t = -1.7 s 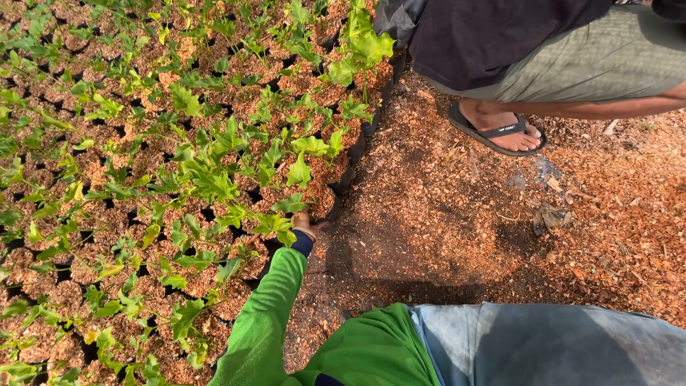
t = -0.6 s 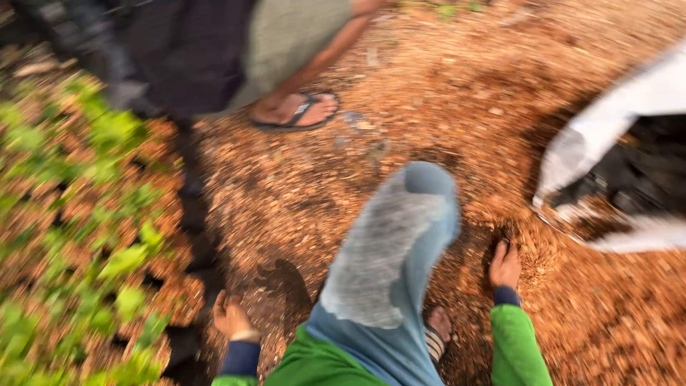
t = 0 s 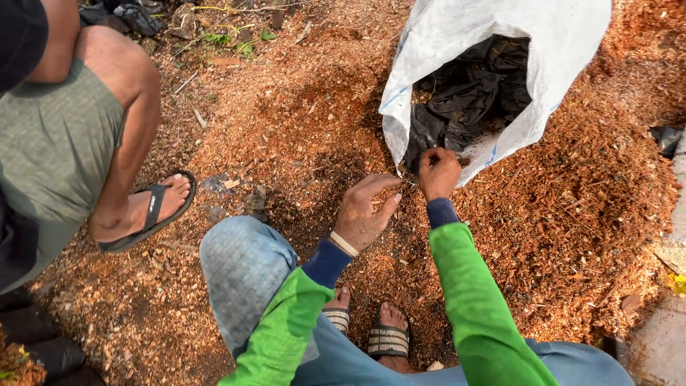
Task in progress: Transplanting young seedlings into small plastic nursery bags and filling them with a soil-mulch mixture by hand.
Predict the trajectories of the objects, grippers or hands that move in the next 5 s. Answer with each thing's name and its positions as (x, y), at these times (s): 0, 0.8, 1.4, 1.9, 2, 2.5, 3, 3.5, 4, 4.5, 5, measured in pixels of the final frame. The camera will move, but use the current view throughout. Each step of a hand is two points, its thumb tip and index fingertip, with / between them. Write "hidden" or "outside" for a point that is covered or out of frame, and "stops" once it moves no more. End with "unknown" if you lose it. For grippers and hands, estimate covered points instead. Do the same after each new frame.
black plastic nursery bag: (429, 139) (401, 228) (400, 229) (411, 233) (411, 236) (394, 229) (344, 186) (393, 213) (390, 247) (411, 239) (402, 246)
left hand: (392, 194)/(394, 180) (389, 223)/(389, 219) (402, 219)/(388, 212) (401, 235)/(406, 226) (399, 227)/(402, 223) (366, 229)/(372, 199) (328, 191)/(323, 177) (384, 215)/(372, 211) (385, 232)/(371, 241) (397, 224)/(396, 219) (388, 237)/(387, 226)
right hand: (427, 158)/(430, 155) (417, 237)/(425, 224) (406, 237)/(413, 231) (417, 237)/(418, 232) (417, 236)/(418, 230) (412, 238)/(411, 223) (304, 246)/(304, 232) (362, 265)/(368, 249) (478, 227)/(504, 200) (452, 233)/(457, 210) (464, 272)/(483, 260)

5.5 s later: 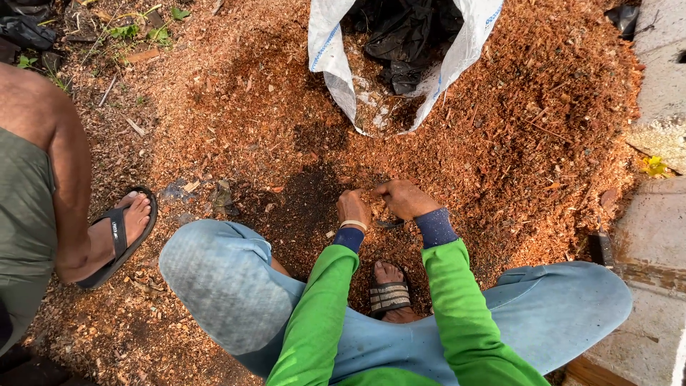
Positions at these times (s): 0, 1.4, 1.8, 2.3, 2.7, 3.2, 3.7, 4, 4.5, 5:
black plastic nursery bag: (379, 209) (383, 198) (385, 196) (390, 196) (385, 198) (390, 198) (382, 195) (380, 196) (385, 203) (383, 201)
left hand: (364, 204)/(361, 194) (375, 232)/(383, 213) (372, 218)/(372, 213) (370, 189)/(373, 191) (365, 205)/(356, 196) (407, 236)/(393, 215) (370, 201)/(354, 182) (369, 210)/(352, 202) (374, 202)/(356, 192) (377, 192)/(366, 181)
right hand: (382, 202)/(374, 196) (421, 192)/(419, 172) (390, 213)/(383, 211) (382, 214)/(381, 208) (376, 203)/(377, 202) (392, 197)/(402, 182) (385, 197)/(381, 195) (375, 211)/(375, 198) (419, 183)/(412, 176) (428, 181)/(425, 173)

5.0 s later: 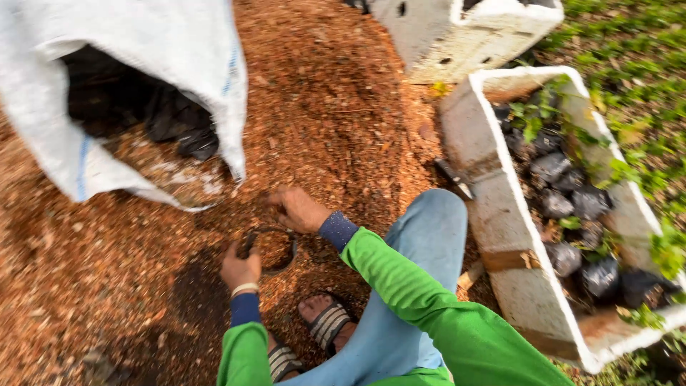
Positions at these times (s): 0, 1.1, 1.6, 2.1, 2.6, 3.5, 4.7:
black plastic nursery bag: (269, 249) (320, 250) (280, 259) (280, 259) (280, 259) (280, 259) (272, 251)
young green seedling: hidden outside (183, 273) (187, 273) (183, 272) (180, 269) (234, 253)
small black plastic seedling sleeve: hidden (540, 163) (269, 224) (273, 219) (286, 207) hidden hidden
left hand: (254, 248)/(240, 244) (331, 236)/(316, 211) (276, 227)/(252, 220) (255, 219)/(256, 215) (236, 228)/(243, 223) (238, 221)/(242, 217) (252, 248)/(246, 245)
right hand: (282, 214)/(275, 209) (543, 189)/(552, 172) (298, 243)/(291, 200) (292, 228)/(292, 198) (318, 197)/(315, 194) (339, 145)/(325, 98) (281, 248)/(259, 237)

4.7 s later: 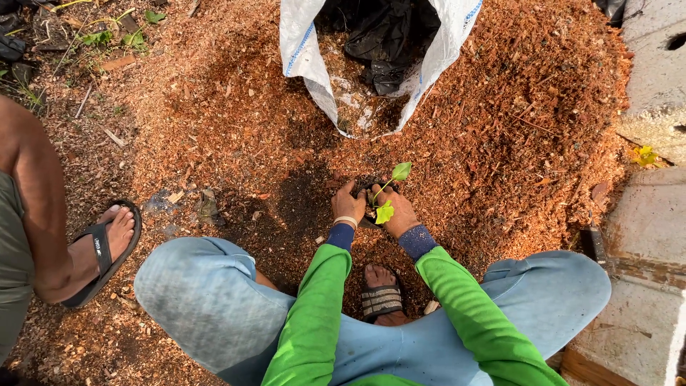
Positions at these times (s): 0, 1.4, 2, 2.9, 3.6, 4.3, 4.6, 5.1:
young green seedling: (385, 193) (391, 227) (380, 177) stops
left hand: (361, 192)/(355, 186) (383, 220)/(388, 217) (375, 211)/(377, 191) (365, 184)/(349, 176) (364, 195)/(365, 185) (363, 194)/(356, 183) (367, 198)/(363, 181) (372, 215)/(382, 206)
right hand: (384, 209)/(372, 187) (381, 195)/(364, 195) (418, 211)/(421, 188) (404, 190)/(414, 183) (412, 194)/(402, 182) (401, 196)/(389, 192) (400, 170)/(389, 159) (385, 198)/(370, 197)

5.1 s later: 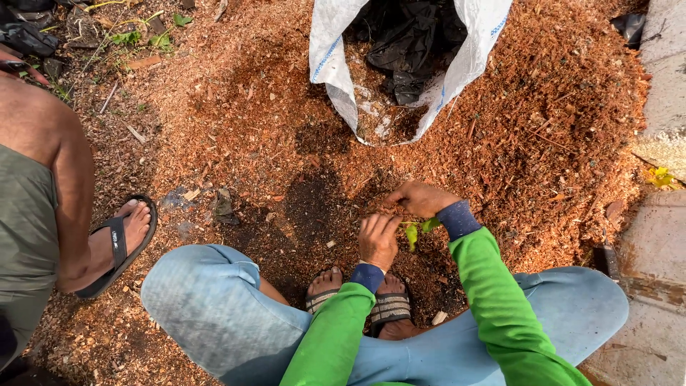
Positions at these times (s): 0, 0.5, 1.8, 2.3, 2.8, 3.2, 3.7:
young green seedling: (414, 227) (414, 227) (414, 227) (414, 227) (414, 227) (414, 227) (405, 215)
left hand: (386, 225)/(397, 216) (380, 209)/(371, 190) (381, 214)/(367, 196) (379, 224)/(374, 217) (390, 228)/(380, 219) (387, 233)/(385, 227) (384, 211)/(372, 197)
right hand: (401, 209)/(386, 207) (415, 218)/(406, 199) (418, 244)/(432, 219) (397, 226)/(399, 203) (420, 214)/(416, 190) (407, 218)/(394, 202) (410, 205)/(401, 198)

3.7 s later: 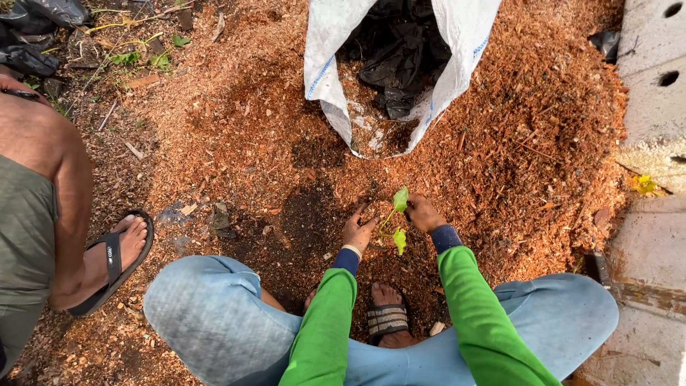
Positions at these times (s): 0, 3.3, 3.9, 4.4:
black plastic nursery bag: (386, 225) outside hidden hidden
young green seedling: (396, 218) outside hidden hidden
left hand: (379, 216)/(367, 204) outside (226, 310)/(218, 286) (346, 193)/(336, 175)
right hand: (404, 210)/(395, 203) (361, 244)/(354, 242) (374, 168)/(373, 165) (410, 130)/(410, 129)

